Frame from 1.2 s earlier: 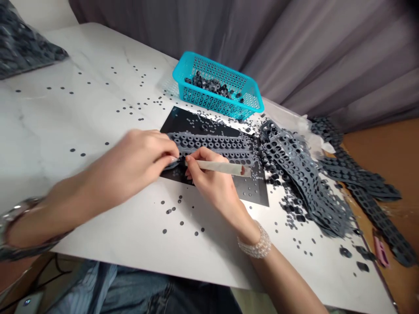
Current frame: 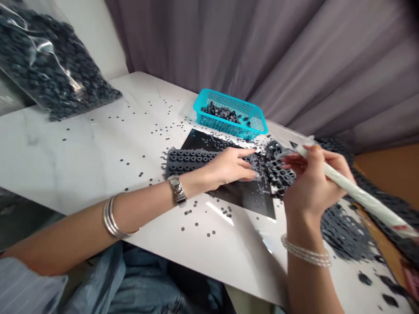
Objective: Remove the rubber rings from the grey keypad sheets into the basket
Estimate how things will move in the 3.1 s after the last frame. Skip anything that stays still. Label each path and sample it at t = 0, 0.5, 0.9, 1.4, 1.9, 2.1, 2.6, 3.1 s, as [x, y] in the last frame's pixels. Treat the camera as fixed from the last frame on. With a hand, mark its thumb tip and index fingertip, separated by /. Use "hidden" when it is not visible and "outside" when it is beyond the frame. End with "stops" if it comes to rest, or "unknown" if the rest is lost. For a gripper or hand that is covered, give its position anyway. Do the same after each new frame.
white pen-like tool: [354, 190] [286, 186] [355, 210] [269, 177] [211, 160] [209, 161] [201, 159] [221, 156]
grey rubber keypad sheet: [211, 163] [208, 166] [207, 164] [204, 161] stops
left hand: [254, 171]/[253, 150] [179, 155]/[175, 150] unknown
right hand: [313, 146]/[304, 154] [264, 166]/[262, 175] [326, 178]/[315, 185] [237, 159]/[235, 167] [184, 155]/[185, 167] [184, 156]/[185, 166] [184, 158]/[185, 167] [194, 151]/[194, 161]

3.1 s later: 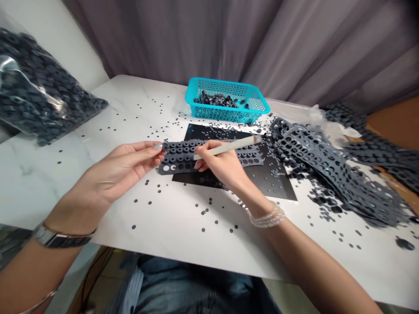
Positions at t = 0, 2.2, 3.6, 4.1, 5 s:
white pen-like tool: [228, 147] [308, 142] [287, 147] [309, 143] [289, 149]
grey rubber keypad sheet: [211, 153] [219, 155] [220, 154] [224, 152] [221, 153]
left hand: [163, 149]/[163, 147] [253, 140]/[253, 137] [257, 153]/[255, 157] [248, 144]/[248, 142] [253, 152]/[253, 153]
right hand: [197, 147]/[199, 158] [278, 141]/[278, 148] [265, 150]/[267, 157] [278, 141]/[277, 150] [263, 147]/[264, 157]

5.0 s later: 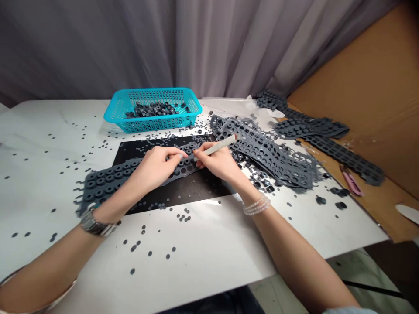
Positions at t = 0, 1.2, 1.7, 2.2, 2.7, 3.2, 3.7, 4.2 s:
white pen-like tool: [218, 147] [232, 138] [226, 143] [215, 150] [213, 150] [223, 144] [228, 143] [224, 147]
grey rubber keypad sheet: [154, 169] [160, 166] [161, 167] [161, 168] [159, 171] [162, 168] [163, 165] [160, 164]
left hand: [184, 159]/[188, 159] [175, 157]/[175, 155] [167, 159]/[170, 151] [186, 163]/[186, 159] [186, 163]/[189, 167] [171, 154]/[169, 151] [171, 159]/[171, 153] [159, 68]/[157, 78]
right hand: [196, 151]/[198, 160] [206, 141]/[207, 149] [200, 145]/[203, 154] [192, 154]/[195, 163] [191, 154]/[194, 163] [196, 146]/[200, 154] [202, 142]/[205, 151] [200, 143]/[204, 153]

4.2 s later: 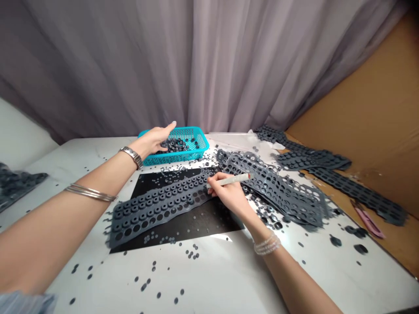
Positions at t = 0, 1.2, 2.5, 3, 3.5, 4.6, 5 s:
white pen-like tool: [229, 181] [223, 184] [216, 191] [211, 189] [226, 183] [216, 190] [212, 194]
grey rubber keypad sheet: [173, 196] [172, 201] [167, 204] [166, 206] [171, 205] [170, 207] [168, 207]
left hand: [177, 120]/[174, 124] [135, 227]/[140, 200] [187, 202]/[187, 203] [188, 200]/[189, 206] [173, 191]/[179, 186] [175, 198]/[178, 196] [182, 203]/[184, 200]
right hand: [208, 177]/[211, 186] [198, 178]/[202, 186] [193, 193]/[196, 203] [193, 194]/[195, 203] [200, 184]/[203, 193] [192, 191]/[196, 201] [189, 195]/[192, 206]

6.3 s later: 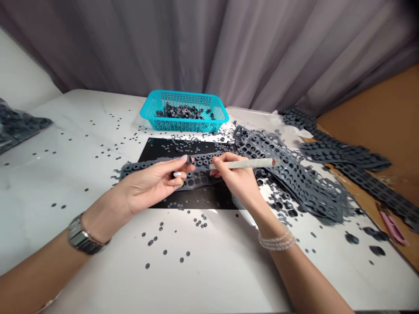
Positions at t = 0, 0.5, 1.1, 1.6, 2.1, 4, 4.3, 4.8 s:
white pen-like tool: [243, 164] [235, 166] [223, 171] [226, 167] [241, 162] [232, 168] [223, 170] [248, 161]
handful of dark rubber rings: [189, 160] [176, 170] [179, 160] [181, 153] [182, 168] hidden hidden hidden
left hand: [187, 159]/[189, 161] [176, 170]/[181, 160] [189, 173]/[190, 174] [181, 155]/[179, 154] [184, 164]/[191, 160] [190, 111]/[191, 100] [188, 176]/[191, 172] [201, 151]/[203, 154]
right hand: [212, 157]/[215, 170] [204, 162]/[207, 174] [196, 168]/[199, 179] [199, 164]/[201, 175] [216, 158]/[217, 168] [201, 164]/[202, 175] [195, 168]/[198, 179] [220, 151]/[220, 161]

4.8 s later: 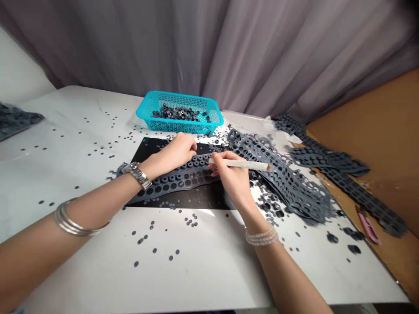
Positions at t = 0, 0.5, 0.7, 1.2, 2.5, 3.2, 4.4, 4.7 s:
white pen-like tool: [240, 164] [239, 164] [239, 165] [232, 169] [213, 175] [223, 171] [208, 177] [217, 171]
left hand: [196, 153]/[198, 156] [191, 110]/[196, 104] [178, 123]/[184, 115] [174, 146]/[177, 150] [180, 176]/[182, 177] [170, 159]/[175, 156] [180, 185]/[181, 191] [165, 160]/[170, 156]
right hand: [213, 153]/[213, 163] [213, 152]/[213, 164] [210, 154]/[211, 167] [202, 157]/[204, 169] [186, 171]/[189, 182] [192, 162]/[195, 175] [181, 173]/[184, 183] [185, 165]/[190, 177]

